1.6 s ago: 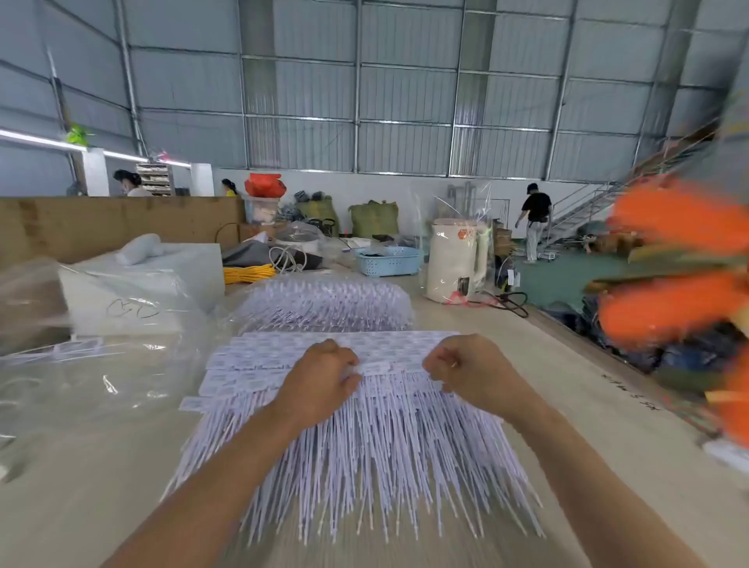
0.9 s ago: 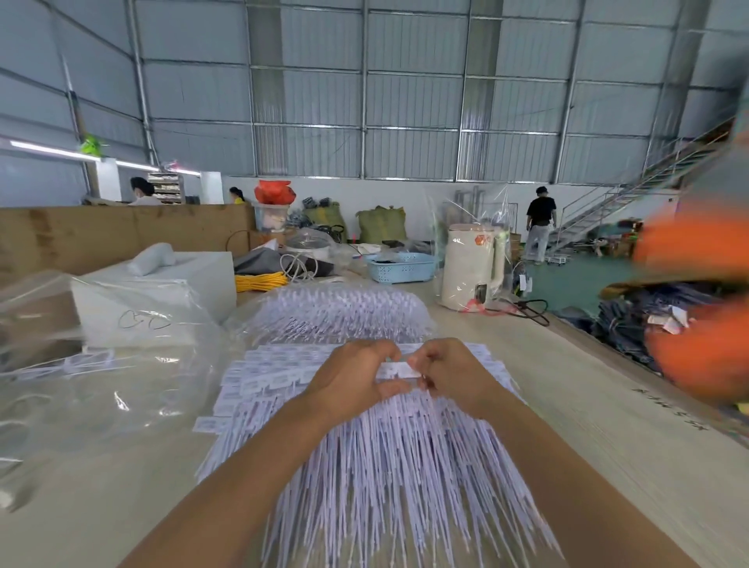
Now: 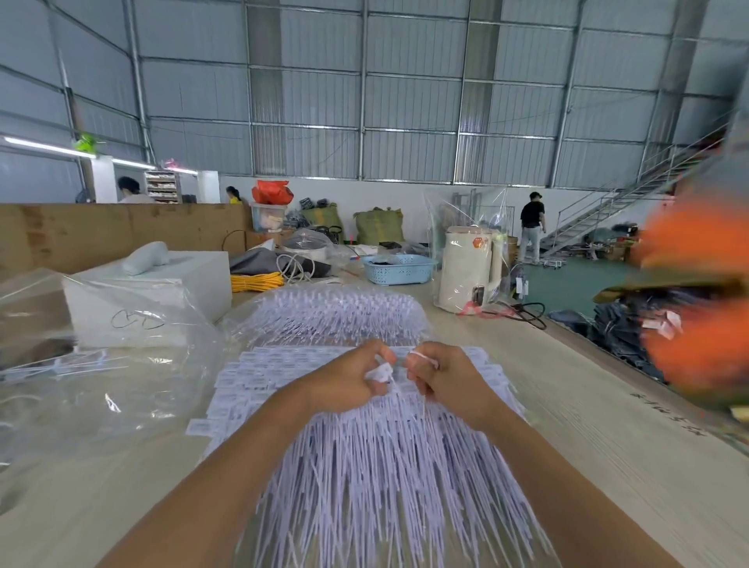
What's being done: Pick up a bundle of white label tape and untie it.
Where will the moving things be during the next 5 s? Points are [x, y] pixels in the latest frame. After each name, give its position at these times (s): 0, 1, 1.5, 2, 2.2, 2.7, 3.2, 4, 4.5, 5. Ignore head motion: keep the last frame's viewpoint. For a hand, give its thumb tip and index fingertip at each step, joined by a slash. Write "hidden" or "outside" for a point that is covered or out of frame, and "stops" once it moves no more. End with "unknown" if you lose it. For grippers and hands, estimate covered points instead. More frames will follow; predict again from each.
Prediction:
white label tie strip: [389, 371] [402, 375] [383, 365] [403, 364] [395, 368] [380, 393] [381, 370] [379, 392] [378, 393] [389, 378]
left hand: [388, 381]/[395, 364] [403, 375]/[384, 396] [385, 355]/[393, 369] [397, 390]/[399, 347] [392, 387]/[387, 381] [388, 378]/[366, 399] [377, 362]/[373, 375] [377, 409]/[372, 396] [374, 390]/[357, 413] [355, 388]/[361, 407]
right hand: [403, 361]/[410, 376] [397, 381]/[408, 389] [435, 339]/[433, 354] [387, 386]/[396, 365] [387, 374]/[404, 373] [383, 386]/[387, 395] [397, 356]/[394, 367] [376, 391]/[388, 386] [369, 407]/[379, 407] [412, 363]/[424, 371]

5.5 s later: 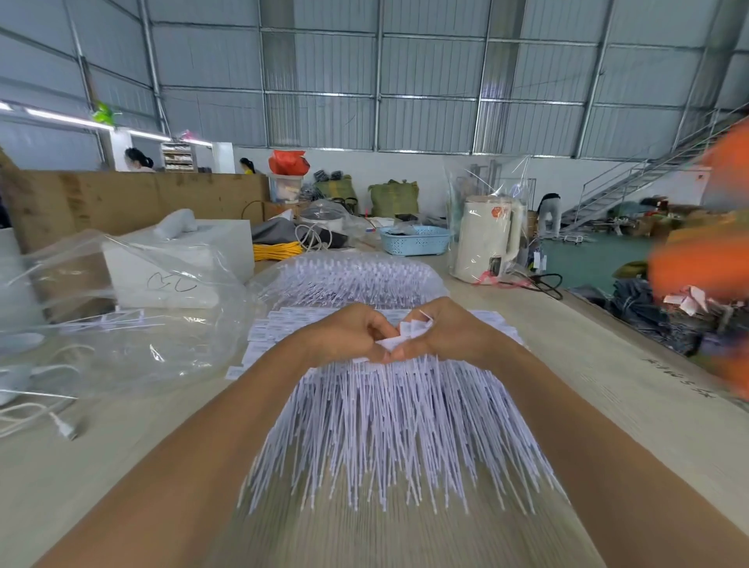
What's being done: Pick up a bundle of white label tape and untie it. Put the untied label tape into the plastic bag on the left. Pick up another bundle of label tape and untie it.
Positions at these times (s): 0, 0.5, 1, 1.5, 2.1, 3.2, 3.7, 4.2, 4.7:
white label tie strip: [403, 335] [401, 334] [414, 305] [424, 293] [242, 324] hidden [167, 323] stops
white label tie strip: hidden hidden hidden hidden hidden [340, 344] [418, 350] [443, 348] [458, 328]
left hand: [389, 361]/[400, 349] [390, 335]/[389, 338] [396, 312]/[401, 307] [417, 285]/[416, 322] [218, 339]/[227, 352] [192, 282]/[177, 277] [416, 367]/[406, 338] [440, 361]/[418, 333] [485, 351]/[472, 339]
right hand: [390, 359]/[406, 347] [390, 345]/[403, 342] [392, 303]/[417, 308] [404, 280]/[406, 281] [228, 275]/[246, 281] [350, 306]/[340, 299] [451, 359]/[447, 348] [483, 362]/[490, 333] [480, 332]/[478, 326]

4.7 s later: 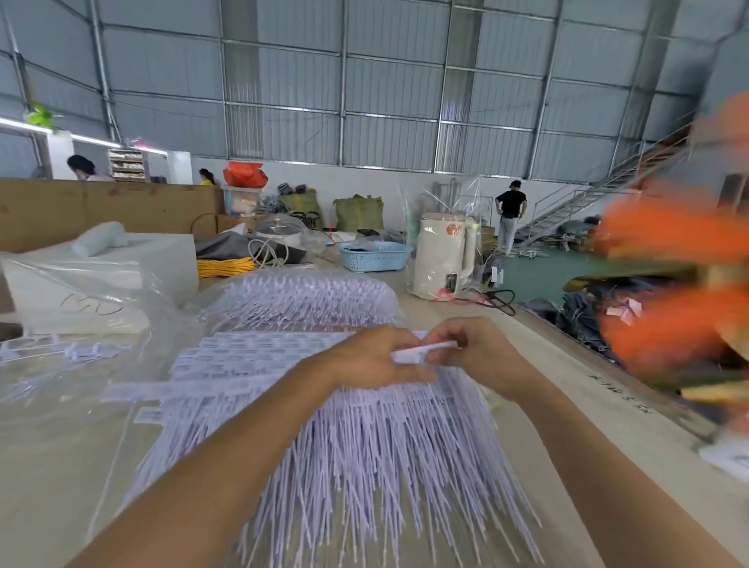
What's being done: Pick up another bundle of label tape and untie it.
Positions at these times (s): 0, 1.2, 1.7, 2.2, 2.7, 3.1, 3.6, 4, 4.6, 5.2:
white label tie strip: [404, 355] [402, 362] [376, 361] [391, 364] [374, 375] [387, 358] [381, 353] [389, 357] [379, 365] [373, 355]
left hand: [431, 379]/[419, 366] [411, 351]/[410, 368] [393, 339]/[402, 354] [403, 385]/[396, 323] [388, 361]/[382, 366] [389, 356]/[380, 378] [386, 348]/[375, 363] [374, 376]/[380, 382] [375, 360]/[363, 366] [376, 346]/[363, 362]
right hand: [428, 358]/[425, 351] [410, 360]/[429, 375] [430, 340]/[439, 356] [391, 362]/[396, 366] [393, 363]/[394, 361] [386, 358]/[395, 374] [387, 351]/[384, 362] [373, 371]/[385, 360] [370, 385]/[381, 373] [383, 350]/[389, 361]

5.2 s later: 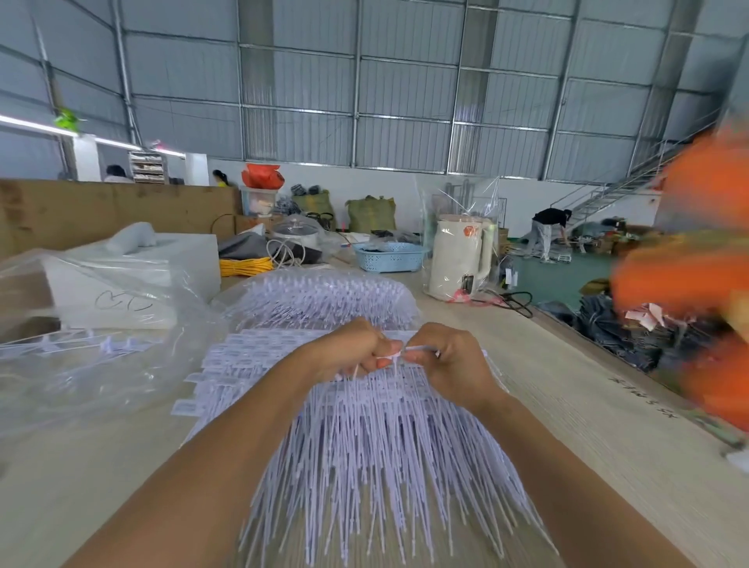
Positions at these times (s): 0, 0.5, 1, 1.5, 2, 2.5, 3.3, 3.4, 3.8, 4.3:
white label tie strip: [398, 353] [403, 349] [415, 339] [410, 352] [408, 344] [391, 344] [381, 348] [382, 344] [378, 335] [388, 332]
left hand: [400, 345]/[388, 360] [395, 367]/[386, 376] [402, 342]/[399, 356] [402, 350]/[395, 365] [377, 356]/[389, 361] [378, 375]/[384, 331] [375, 350]/[362, 369] [376, 343]/[366, 359] [363, 356]/[379, 353] [387, 372]/[386, 359]
right hand: [407, 349]/[413, 359] [385, 369]/[398, 357] [403, 358]/[410, 350] [393, 360]/[399, 356] [413, 330]/[433, 338] [378, 370]/[394, 346] [373, 363]/[378, 355] [375, 352]/[385, 347] [400, 329]/[423, 318] [380, 359]/[394, 339]

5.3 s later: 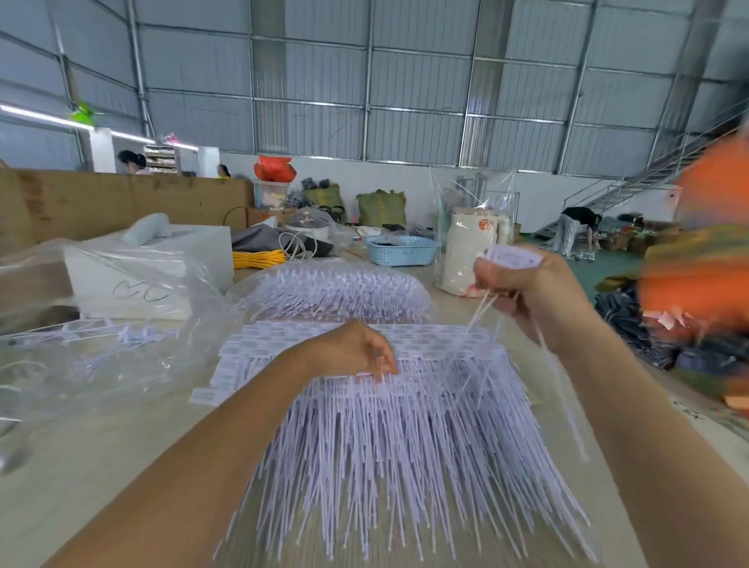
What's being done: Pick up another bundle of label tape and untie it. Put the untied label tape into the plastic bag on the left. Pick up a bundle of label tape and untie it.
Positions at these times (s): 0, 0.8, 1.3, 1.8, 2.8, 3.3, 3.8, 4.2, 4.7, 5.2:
white label tie strip: [503, 269] [407, 323] [202, 326] [120, 324] [126, 340] stops
white label tie strip: hidden hidden [340, 385] [340, 385] [337, 380] [375, 377] [400, 358] [402, 353] [388, 350] [389, 371]
left hand: [390, 371]/[393, 376] [382, 350]/[392, 362] [171, 355]/[171, 384] [73, 309]/[78, 308] [334, 382]/[323, 377] [383, 392]/[359, 371] [402, 366]/[404, 370] [390, 349]/[391, 358] [377, 358]/[402, 352] [391, 387]/[393, 343]
right hand: [472, 268]/[475, 254] [398, 284]/[416, 305] [184, 303]/[220, 283] [216, 352]/[211, 342] [339, 355]/[328, 351] [396, 386]/[390, 379] [406, 364]/[407, 375] [404, 351]/[400, 358] [435, 328]/[438, 344] [395, 374]/[404, 370]

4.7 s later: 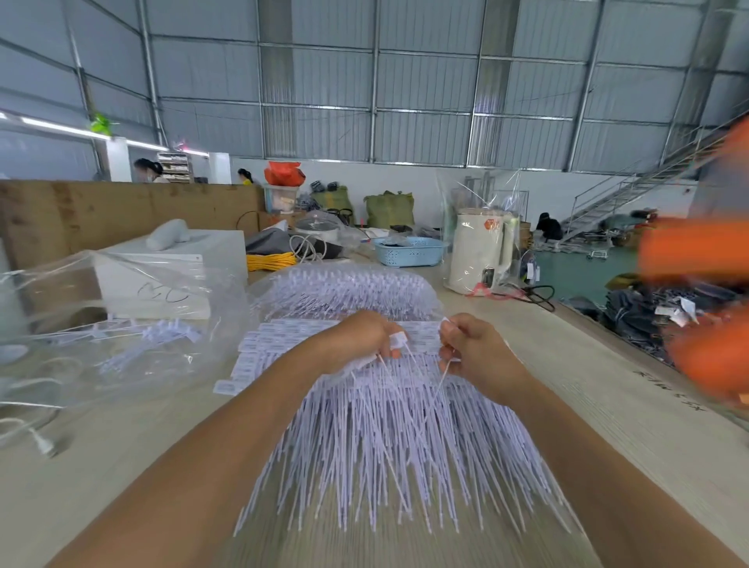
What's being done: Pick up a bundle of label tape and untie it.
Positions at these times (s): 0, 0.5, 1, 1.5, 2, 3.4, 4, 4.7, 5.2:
white label tie strip: [396, 344] [396, 363] [402, 346] [401, 336] [397, 345] [491, 305] [401, 314] [372, 315] [217, 328]
left hand: [385, 351]/[408, 345] [398, 378]/[400, 337] [404, 358]/[398, 356] [397, 338]/[385, 345] [375, 370]/[396, 369] [372, 320]/[357, 337] [390, 318]/[381, 306] [362, 350]/[371, 356] [202, 359]/[214, 365]
right hand: [440, 323]/[442, 337] [402, 365]/[411, 361] [399, 349]/[403, 361] [406, 331]/[405, 339] [388, 352]/[417, 342] [474, 297]/[472, 315] [390, 308]/[394, 307] [353, 293]/[373, 288] [216, 325]/[234, 321]

